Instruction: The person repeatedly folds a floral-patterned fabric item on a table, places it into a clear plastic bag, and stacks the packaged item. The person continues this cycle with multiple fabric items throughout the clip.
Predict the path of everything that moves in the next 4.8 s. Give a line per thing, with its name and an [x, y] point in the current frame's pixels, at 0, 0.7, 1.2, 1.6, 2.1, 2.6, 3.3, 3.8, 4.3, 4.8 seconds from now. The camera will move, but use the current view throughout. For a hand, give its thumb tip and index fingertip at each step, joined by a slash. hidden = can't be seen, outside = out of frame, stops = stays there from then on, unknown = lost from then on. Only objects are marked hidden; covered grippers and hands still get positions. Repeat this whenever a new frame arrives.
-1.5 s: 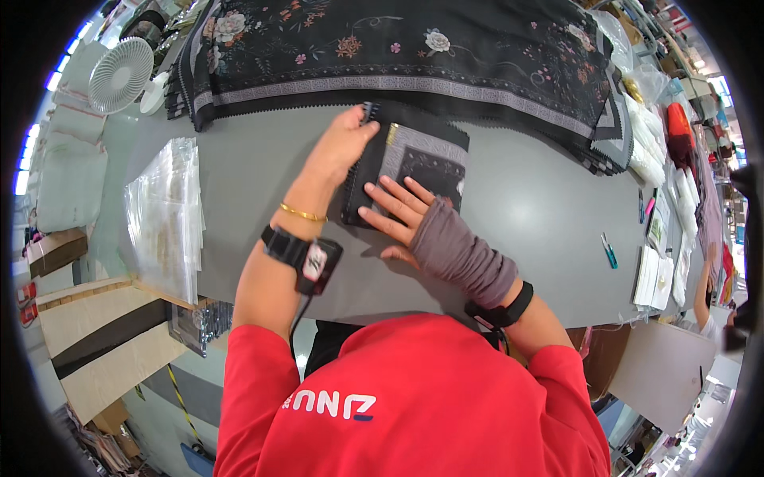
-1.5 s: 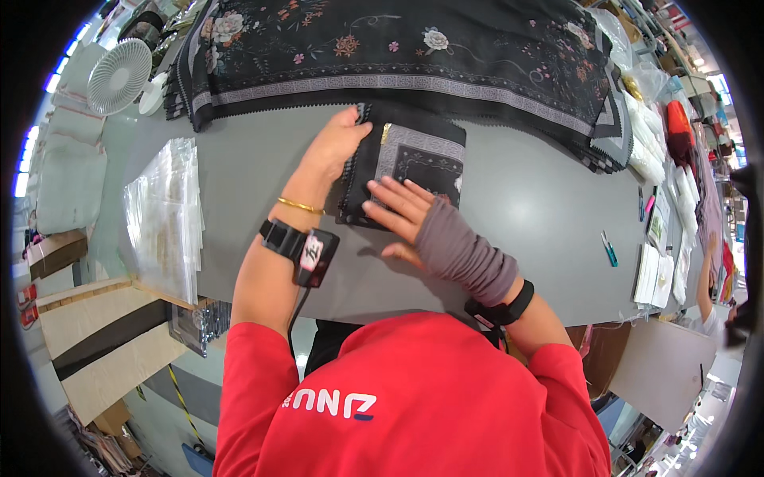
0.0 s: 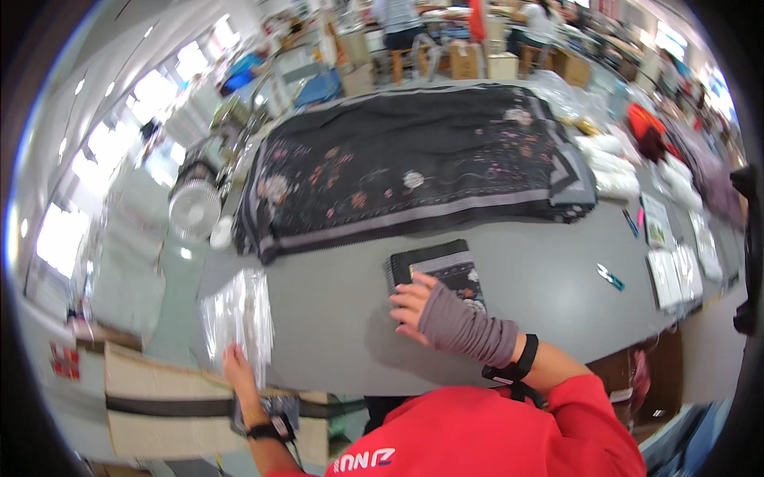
black floral scarf: [437, 278] [437, 278] [435, 285] [451, 320] [478, 309] [451, 334] [402, 308] [375, 288] [388, 294] [387, 300]
clear plastic bag: [239, 320] [411, 379] [309, 279] [395, 287] [415, 303] [390, 290] [385, 293] [371, 283] [385, 291] [389, 301]
left hand: [241, 345]/[240, 343] [356, 377]/[356, 373] [297, 321]/[287, 306] [418, 334]/[404, 309] [431, 342]/[432, 328] [418, 322]/[419, 298] [417, 337]/[424, 299] [417, 295]/[418, 273] [398, 345]/[414, 314] [392, 300]/[390, 266]
right hand: [399, 331]/[395, 314] [438, 373]/[442, 365] [435, 319]/[417, 282] [432, 346]/[422, 314] [473, 310]/[474, 284] [423, 341]/[411, 325] [400, 325]/[389, 288] [350, 308]/[357, 265] [356, 314]/[368, 265] [374, 339]/[385, 287]

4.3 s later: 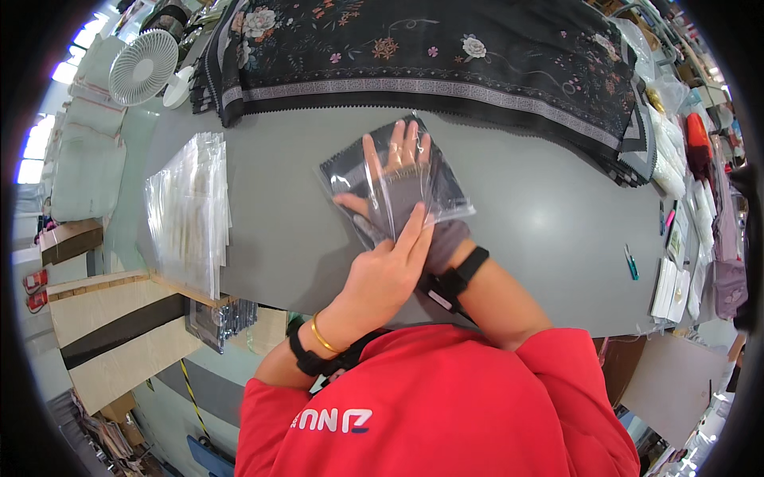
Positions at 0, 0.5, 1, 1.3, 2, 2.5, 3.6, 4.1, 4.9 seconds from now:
black floral scarf: [394, 185] [396, 197] [390, 194] [382, 193] [402, 201] [289, 247] [221, 306] hidden hidden
clear plastic bag: [394, 181] [396, 197] [390, 194] [381, 192] [403, 200] [293, 243] [221, 306] hidden hidden
black floral scarf: [430, 50] [430, 50] [430, 50] [430, 50] [430, 50] [430, 50] [430, 50] [430, 50] [516, 61]
left hand: [401, 263]/[433, 228] [402, 198]/[408, 148] [423, 232]/[433, 173] [384, 288]/[392, 270] [379, 288]/[375, 280] [320, 332]/[330, 315] [219, 300]/[242, 305] [321, 151]/[326, 160] [694, 100]/[694, 99]
right hand: [344, 202]/[373, 139] [367, 244]/[394, 175] [442, 264]/[452, 219] [443, 228]/[448, 191] [492, 239]/[489, 232] [316, 239]/[293, 229] [453, 233]/[444, 239] [630, 161]/[633, 167] [647, 177]/[641, 183]

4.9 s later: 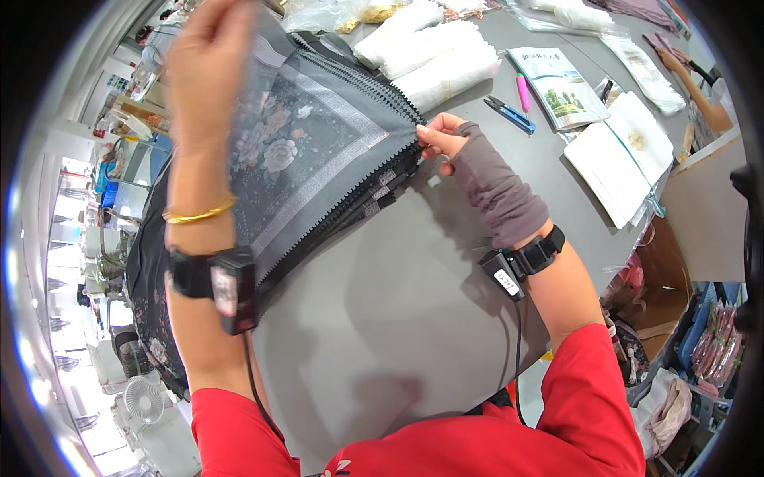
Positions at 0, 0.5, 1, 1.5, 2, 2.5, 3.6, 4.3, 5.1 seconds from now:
black floral scarf: [281, 167] [211, 220] [203, 268] [163, 339] [172, 307] [181, 301] [112, 331] [220, 457] [208, 397]
left hand: [265, 27]/[270, 21] [400, 141]/[400, 137] [200, 320]/[201, 302] [180, 388]/[181, 385] [189, 328]/[183, 327] [204, 332]/[198, 330] [158, 422]/[146, 426] outside [124, 452]/[116, 443]
right hand: [418, 131]/[426, 142] [418, 134]/[414, 98] unknown

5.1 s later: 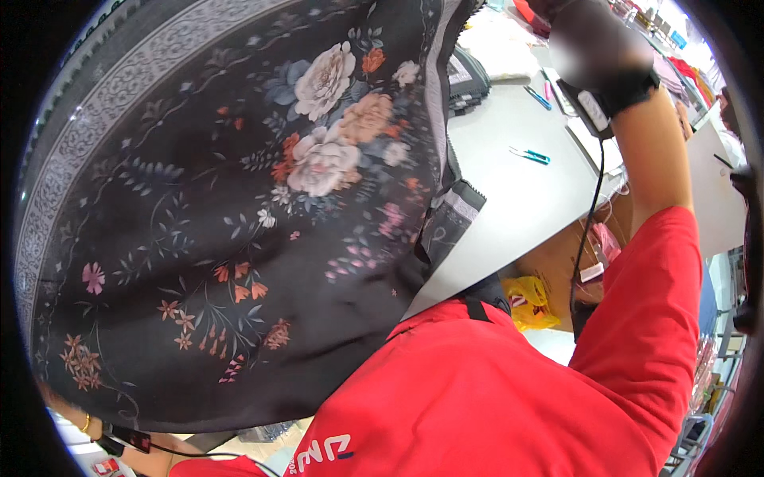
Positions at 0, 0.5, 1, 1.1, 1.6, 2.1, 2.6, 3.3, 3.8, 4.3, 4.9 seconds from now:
black floral scarf: [245, 215] [245, 197] [86, 269] [138, 280] [313, 231] [341, 240] [343, 261] [336, 235] [340, 228] [349, 208] [358, 213]
left hand: [76, 283]/[72, 271] [56, 262]/[48, 255] unknown
right hand: outside outside [257, 24]/[256, 27] [282, 54]/[278, 57] [410, 141]/[397, 137] [491, 298]/[487, 292] [462, 196]/[454, 203] [464, 188]/[459, 181] [379, 236]/[359, 200] [349, 203]/[356, 231] [429, 182]/[448, 163]

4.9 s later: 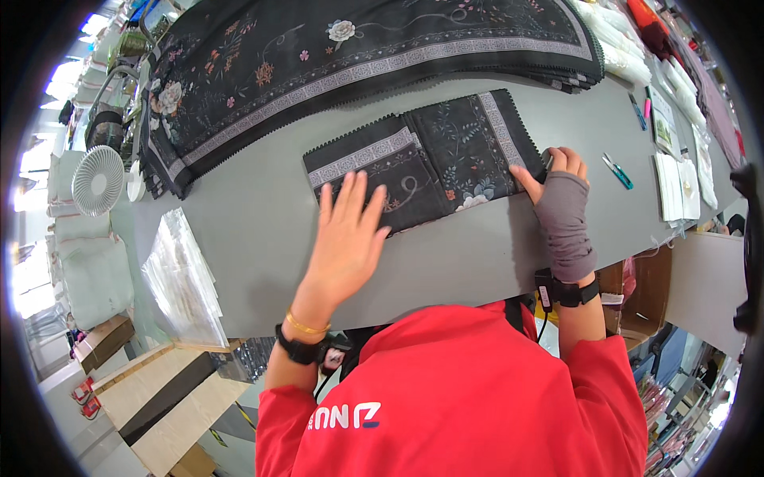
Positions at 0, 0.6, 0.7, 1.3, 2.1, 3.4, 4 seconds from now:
black floral scarf: [424, 165] [363, 182] [364, 182] [419, 163] [409, 168] [410, 213] [373, 209]
clear plastic bag: hidden hidden hidden [185, 276] [363, 284] [338, 206] [324, 166]
left hand: [385, 233]/[383, 187] [336, 195]/[333, 182] [337, 197]/[333, 181] [217, 305]/[212, 304] [283, 281]/[277, 272] [384, 226]/[375, 202] [359, 245]/[365, 208]
right hand: [517, 154]/[545, 143] [367, 205]/[364, 173] [381, 191]/[380, 159] [423, 172]/[407, 125] [399, 252]/[402, 242] [408, 223]/[388, 193] [378, 237]/[353, 191]

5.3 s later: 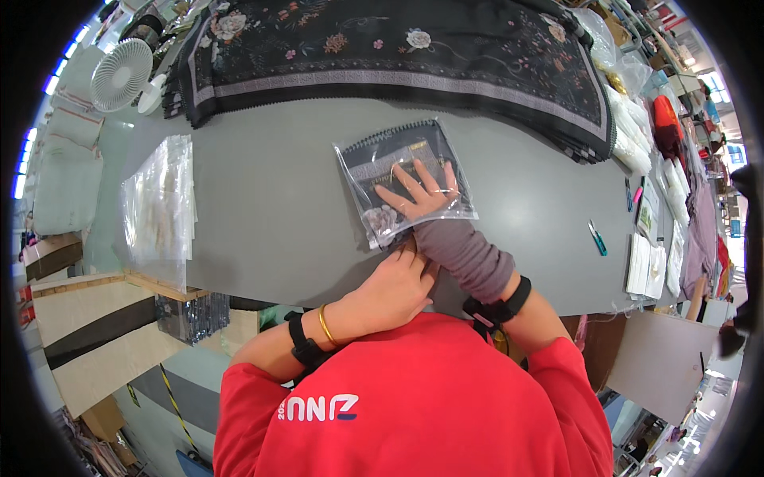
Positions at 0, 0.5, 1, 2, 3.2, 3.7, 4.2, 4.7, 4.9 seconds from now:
black floral scarf: [403, 185] [405, 177] [399, 185] [403, 170] [242, 342] [189, 304] [189, 304] hidden hidden
clear plastic bag: [403, 182] [403, 176] [398, 186] [402, 169] [243, 341] [189, 304] [189, 304] hidden hidden
black floral scarf: [394, 50] [394, 50] [394, 50] [394, 50] [394, 50] [394, 50] [394, 50] [436, 33] [452, 36]
left hand: [426, 302]/[431, 262] [416, 193]/[436, 151] [417, 204]/[431, 166] [365, 252]/[372, 243] [235, 380]/[231, 355] [168, 331]/[171, 341] [158, 341]/[158, 336] [266, 138]/[272, 138] [446, 103]/[448, 105]
right hand: [391, 209]/[373, 178] [382, 210]/[382, 168] [383, 261]/[378, 212] [387, 261]/[385, 246] [269, 282]/[264, 272] [390, 232]/[386, 237] [476, 185]/[467, 193] [591, 144]/[593, 146] [589, 144]/[590, 147]

